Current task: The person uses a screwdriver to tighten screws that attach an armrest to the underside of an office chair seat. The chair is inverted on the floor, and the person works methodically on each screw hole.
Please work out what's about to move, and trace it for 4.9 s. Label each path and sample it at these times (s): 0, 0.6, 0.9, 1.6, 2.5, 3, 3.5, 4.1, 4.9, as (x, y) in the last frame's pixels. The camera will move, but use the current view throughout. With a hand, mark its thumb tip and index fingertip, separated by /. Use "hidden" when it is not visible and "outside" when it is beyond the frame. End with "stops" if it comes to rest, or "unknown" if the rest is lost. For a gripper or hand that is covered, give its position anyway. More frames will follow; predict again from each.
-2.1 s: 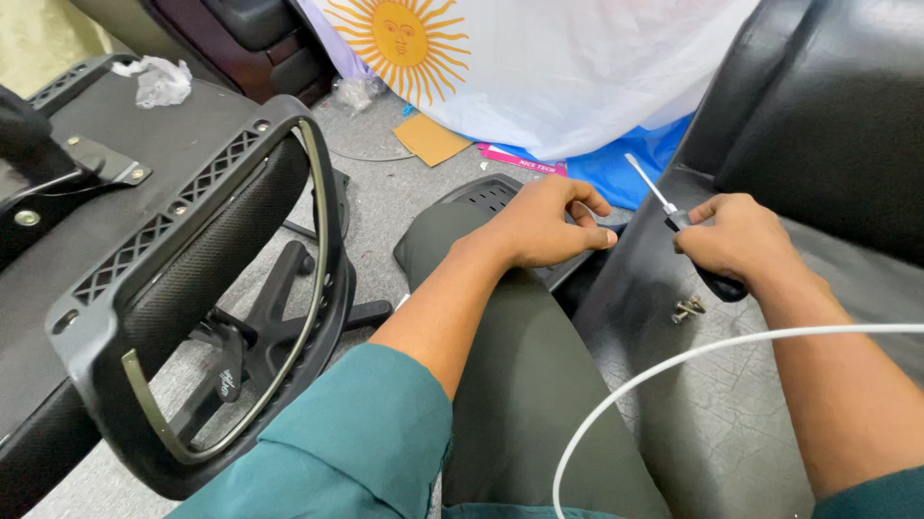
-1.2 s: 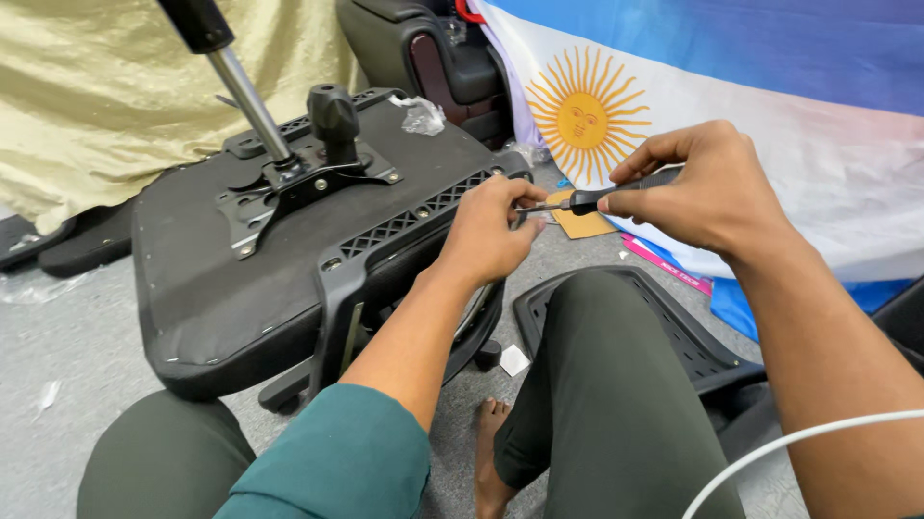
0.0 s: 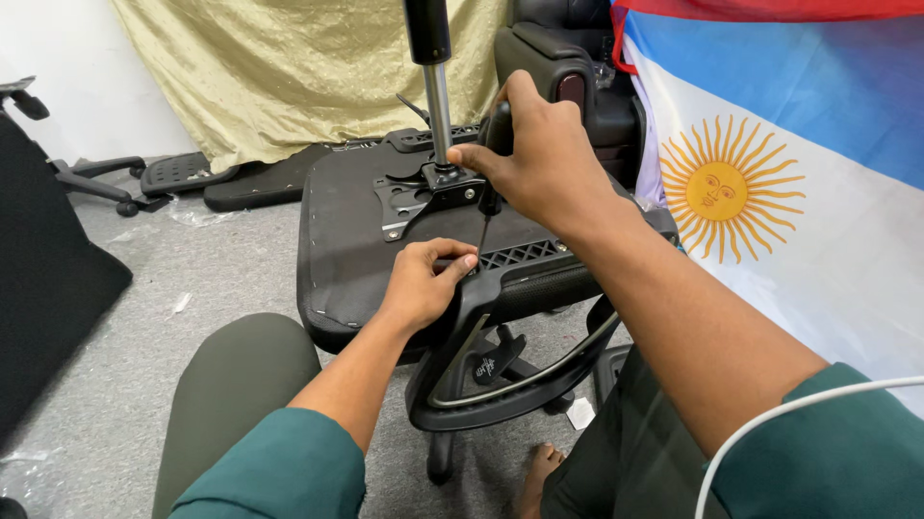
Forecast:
black-handled screwdriver: (494, 185) (446, 172) (439, 165) (432, 148) (425, 140) (420, 136) (431, 136) stops
left hand: (473, 261)/(473, 253) (442, 251)/(443, 246) (442, 250)/(440, 246) (445, 251)/(449, 234) (447, 251)/(449, 229) (453, 246)/(445, 243) (448, 253)/(449, 236) stops
right hand: (452, 159)/(507, 114) (406, 141)/(444, 84) (396, 132)/(420, 69) (378, 65)/(406, 73) (399, 57)/(405, 64) (394, 66)/(405, 71) (426, 85)/(414, 67) (426, 60)/(432, 60) (422, 79)/(440, 69)

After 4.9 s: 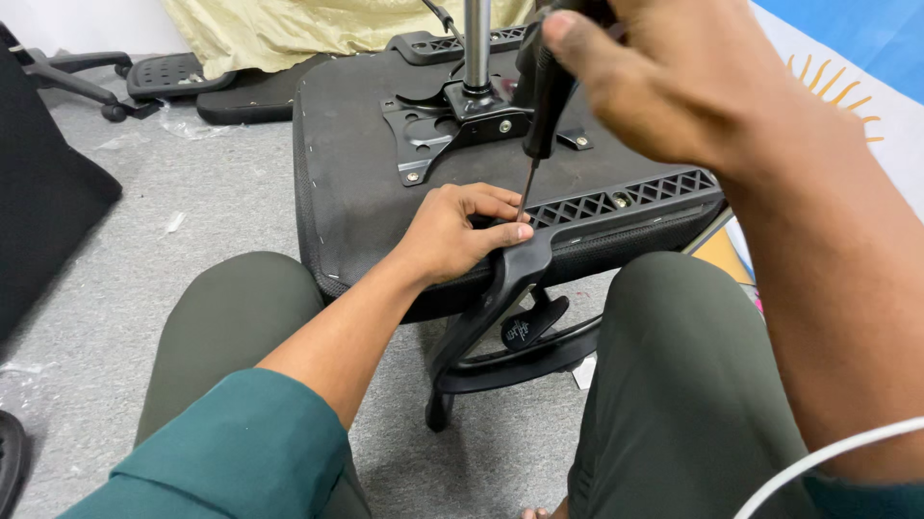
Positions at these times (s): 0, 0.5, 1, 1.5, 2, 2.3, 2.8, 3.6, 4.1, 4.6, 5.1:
black-handled screwdriver: (549, 110) (569, 115) (546, 112) (543, 113) (556, 114) (544, 114) (545, 113) (564, 114) (561, 115) (538, 142) (554, 169)
left hand: (524, 237)/(521, 219) (526, 239)/(525, 218) (527, 239)/(524, 222) (529, 236)/(524, 216) (518, 243)/(525, 219) (517, 237)/(524, 219) (521, 239)/(524, 221) (522, 239)/(522, 219) (521, 240)/(520, 222) (517, 260)/(516, 237) (517, 273)/(513, 251)
right hand: (556, 33)/(576, 23) (572, 84)/(546, 67) (557, 109)/(515, 87) (534, 76)/(535, 48) (551, 91)/(546, 61) (534, 100)/(527, 46) (542, 114)/(506, 84) (563, 78)/(580, 65) (568, 115)/(561, 87) (545, 136)/(510, 93) (527, 144)/(532, 100)

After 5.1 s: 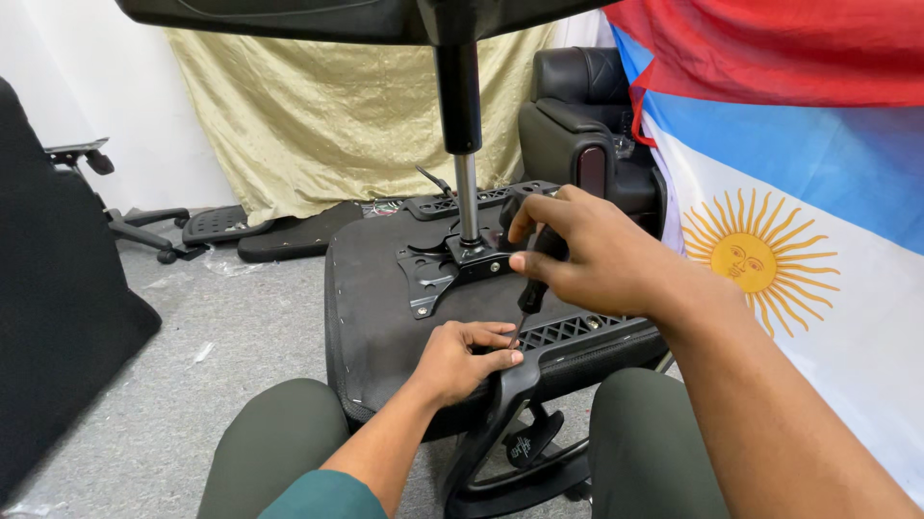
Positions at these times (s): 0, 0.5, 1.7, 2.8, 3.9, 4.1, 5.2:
black-handled screwdriver: (537, 284) (535, 273) (535, 259) (547, 269) (534, 243) stops
left hand: (516, 360)/(512, 341) (525, 349)/(519, 334) (532, 335)/(526, 318) (480, 510)/(547, 440) (515, 311)/(515, 303) (520, 321)/(516, 304) (523, 325)/(519, 310)
right hand: (517, 266)/(519, 236) (527, 254)/(516, 194) (515, 219)/(541, 184) (528, 219)/(552, 193) (501, 213)/(561, 165) (500, 207)/(565, 163) (548, 186)/(531, 163)

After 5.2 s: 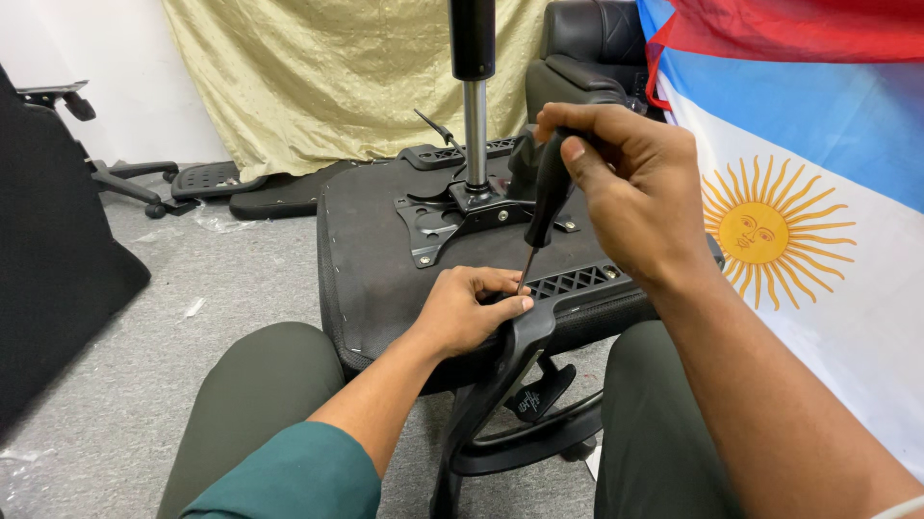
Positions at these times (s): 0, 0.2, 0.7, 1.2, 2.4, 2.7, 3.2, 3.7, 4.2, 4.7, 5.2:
black-handled screwdriver: (547, 206) (539, 210) (533, 212) (534, 215) (535, 215) (543, 217) (525, 212) (528, 217) (563, 197) (557, 202) (548, 204)
right hand: (560, 143)/(541, 118) (538, 153)/(532, 115) (528, 176)/(527, 122) (535, 169)/(518, 130) (529, 172)/(520, 128) (527, 178)/(528, 111) (516, 166)/(520, 107) (515, 170)/(507, 123) (559, 134)/(569, 93) (547, 142)/(565, 100) (553, 147)/(541, 102)

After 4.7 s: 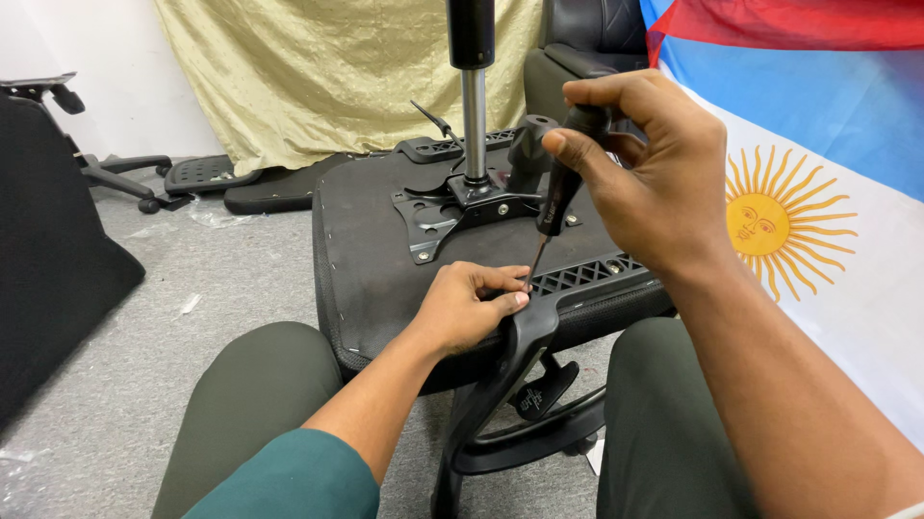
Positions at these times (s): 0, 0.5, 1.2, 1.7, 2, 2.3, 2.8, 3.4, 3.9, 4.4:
black-handled screwdriver: (559, 198) (549, 199) (546, 200) (537, 207) (531, 212) (526, 210) (521, 212) (525, 213) (526, 213) (530, 208)
left hand: (520, 301)/(525, 288) (517, 302)/(524, 289) (521, 302)/(522, 289) (525, 301)/(523, 284) (526, 305)/(522, 289) (527, 305)/(519, 287) (532, 306)/(517, 289) (535, 312)/(511, 305) (519, 304)/(521, 291) (527, 305)/(520, 292)
right hand: (548, 136)/(567, 92) (555, 141)/(542, 95) (559, 137)/(549, 96) (535, 155)/(530, 117) (517, 159)/(517, 106) (519, 168)/(511, 112) (512, 183)/(508, 124) (511, 177)/(505, 136) (520, 174)/(512, 111) (529, 147)/(522, 102)

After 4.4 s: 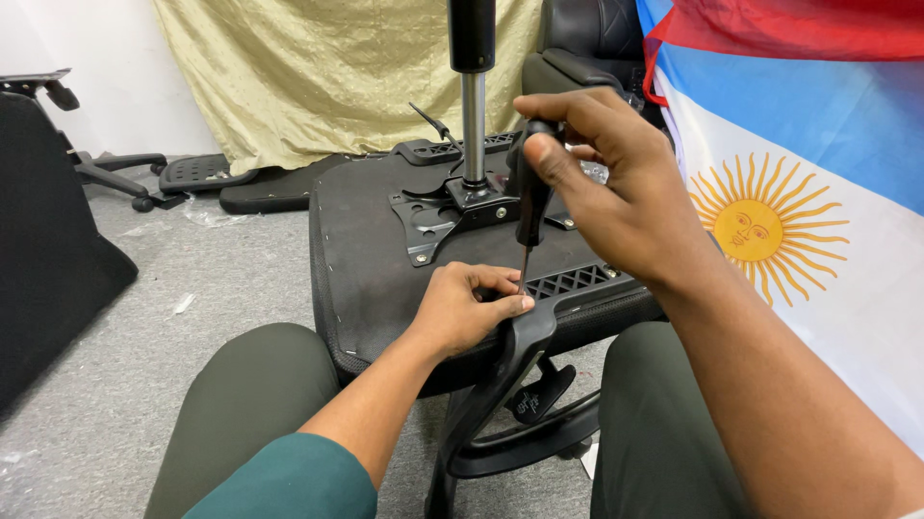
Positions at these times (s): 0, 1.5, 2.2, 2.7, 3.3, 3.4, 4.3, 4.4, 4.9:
black-handled screwdriver: (531, 208) (538, 209) (537, 212) (541, 200) (541, 206) (546, 208) (553, 204) (552, 201) (543, 202)
right hand: (530, 147)/(523, 102) (514, 164)/(538, 121) (528, 203)/(531, 192) (557, 192)/(543, 179) (540, 202)/(524, 177) (544, 183)/(557, 169) (561, 189)/(552, 176) (561, 184)/(552, 168) (546, 194)/(526, 156)

